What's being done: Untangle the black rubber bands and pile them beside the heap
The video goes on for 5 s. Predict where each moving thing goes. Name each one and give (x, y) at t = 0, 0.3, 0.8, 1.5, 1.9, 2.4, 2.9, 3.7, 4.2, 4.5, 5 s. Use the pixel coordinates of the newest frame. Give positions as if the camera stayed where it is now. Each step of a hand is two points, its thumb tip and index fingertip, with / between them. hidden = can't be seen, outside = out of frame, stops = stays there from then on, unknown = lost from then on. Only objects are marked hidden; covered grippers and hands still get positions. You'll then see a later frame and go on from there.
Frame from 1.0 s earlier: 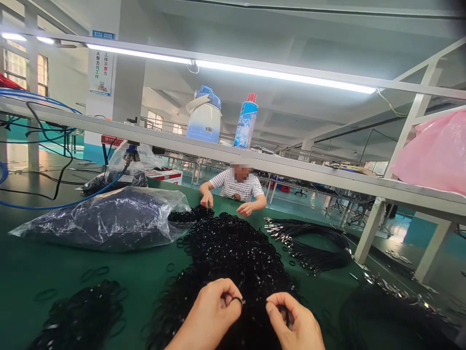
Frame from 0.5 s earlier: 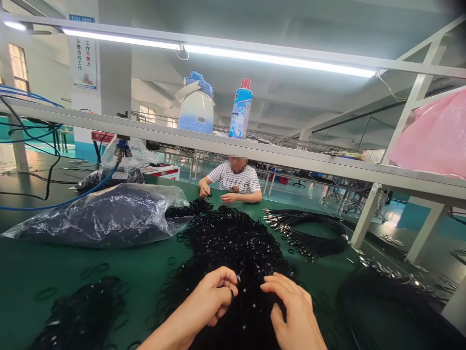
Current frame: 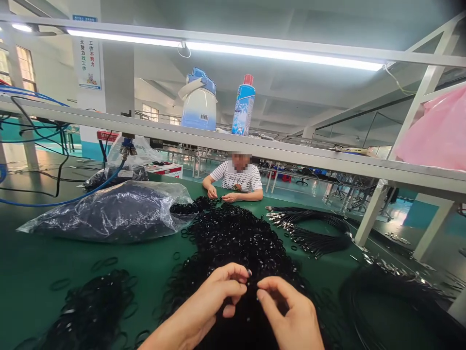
small bunch of black rubber bands: (230, 299) hidden hidden hidden hidden hidden hidden (245, 311) (233, 297) (234, 292) (231, 316)
black rubber band: (253, 285) (246, 287) (251, 286) (254, 281) (259, 285) (254, 288) (234, 264) (253, 302) hidden hidden hidden
black rubber band: hidden hidden hidden hidden hidden hidden hidden hidden (266, 281) (259, 288) (257, 286)
left hand: (243, 291)/(250, 280) (244, 274)/(232, 282) (248, 287)/(249, 287) (247, 278)/(244, 284) (240, 267)/(236, 278) (249, 288)/(251, 290) (240, 270)/(237, 269) (253, 288)/(253, 267) (248, 284)/(254, 281) (259, 291)/(258, 290) (254, 285)/(255, 287)
right hand: (263, 293)/(255, 292) (253, 301)/(246, 301) (253, 292)/(249, 297) (265, 283)/(262, 282) (264, 285)/(260, 283) (260, 295)/(254, 288) (282, 292)/(266, 282) (259, 295)/(250, 295) (271, 281)/(270, 277) (261, 287)/(262, 281) (271, 284)/(266, 283)

